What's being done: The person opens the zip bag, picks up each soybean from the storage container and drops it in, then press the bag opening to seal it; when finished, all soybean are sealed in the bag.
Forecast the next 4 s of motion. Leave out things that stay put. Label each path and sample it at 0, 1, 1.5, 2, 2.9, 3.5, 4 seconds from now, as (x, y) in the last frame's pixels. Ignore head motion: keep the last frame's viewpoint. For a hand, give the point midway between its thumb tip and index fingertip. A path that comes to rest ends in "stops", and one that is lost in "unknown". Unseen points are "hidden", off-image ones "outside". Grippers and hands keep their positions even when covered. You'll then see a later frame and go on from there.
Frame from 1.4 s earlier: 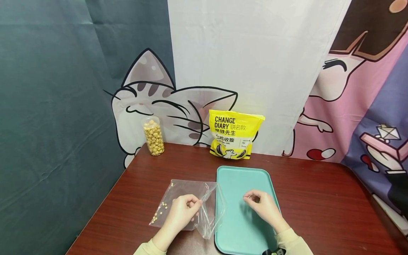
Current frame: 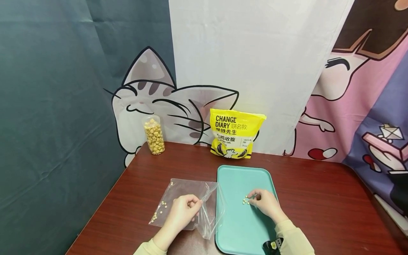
soybean: hidden (246, 202) (246, 200) (233, 201) (230, 207) hidden hidden
right hand: (249, 201) (248, 204) (247, 202) (232, 204) (231, 209) (242, 202) (250, 206)

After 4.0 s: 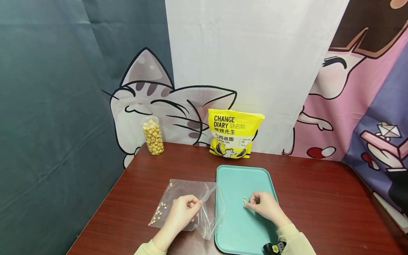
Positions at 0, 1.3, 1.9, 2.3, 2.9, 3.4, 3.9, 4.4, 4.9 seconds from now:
soybean: (245, 205) (233, 202) (225, 208) hidden hidden hidden hidden hidden hidden
soybean: hidden hidden hidden hidden hidden hidden (245, 202) (244, 202) (232, 201)
right hand: (249, 206) (233, 205) (224, 210) (230, 204) (245, 199) (247, 202) (247, 204) (245, 204) (233, 203)

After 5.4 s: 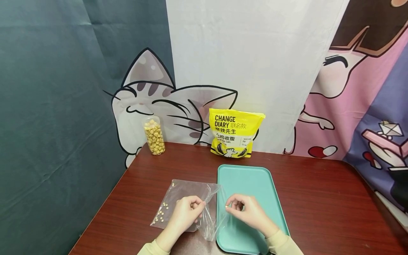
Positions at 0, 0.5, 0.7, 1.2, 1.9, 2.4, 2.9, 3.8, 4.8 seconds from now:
soybean: hidden hidden hidden hidden (245, 200) (244, 201) (237, 200) (223, 207) hidden
right hand: (226, 209) (232, 204) (238, 200) (245, 199) (246, 202) (244, 203) (237, 202) (224, 209) (242, 197)

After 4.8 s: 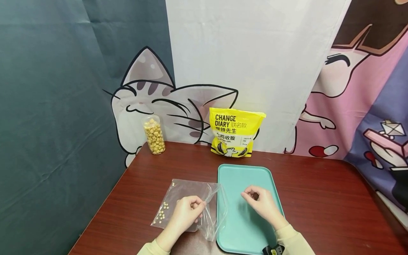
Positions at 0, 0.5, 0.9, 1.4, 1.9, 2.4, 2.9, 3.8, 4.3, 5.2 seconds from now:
clear plastic zip bag: (192, 204) (192, 204) (191, 203) (192, 204) (194, 205) (194, 205) (193, 205) (198, 211) (201, 211) (204, 206)
soybean: hidden (246, 196) (246, 196) (247, 198) (244, 195) (232, 198) (225, 204) hidden hidden hidden
left hand: (204, 208) (205, 208) (204, 208) (205, 208) (206, 208) (205, 208) (206, 208) (207, 215) (204, 213) (200, 232)
right hand: (242, 197) (249, 195) (247, 198) (248, 200) (245, 197) (232, 200) (225, 207) (231, 193) (227, 206) (237, 195)

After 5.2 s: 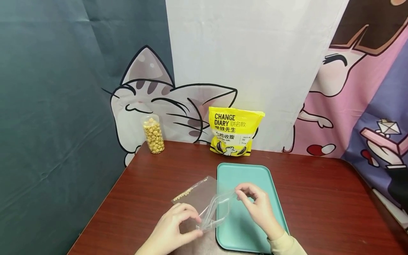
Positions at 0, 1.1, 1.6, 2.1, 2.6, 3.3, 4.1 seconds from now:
clear plastic zip bag: (204, 203) (207, 202) (199, 206) (197, 210) (197, 211) (197, 212) (200, 219)
left hand: (201, 230) (190, 188) (216, 200) (218, 212) (220, 216) (219, 220) (220, 224)
right hand: (237, 192) (236, 200) (228, 208) (226, 214) (224, 217) (222, 220) (227, 227)

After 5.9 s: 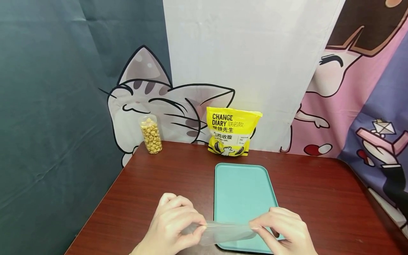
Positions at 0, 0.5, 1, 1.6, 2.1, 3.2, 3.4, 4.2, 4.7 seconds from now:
clear plastic zip bag: (224, 233) (225, 238) (228, 241) (233, 240) (234, 237) (204, 228) (203, 228) (199, 223) (202, 225)
left hand: (202, 225) (197, 226) (193, 227) (189, 225) (188, 223) (164, 207) (163, 205) (165, 197) (167, 198)
right hand: (253, 230) (265, 229) (271, 227) (278, 229) (279, 224) (252, 223) (252, 223) (231, 203) (235, 205)

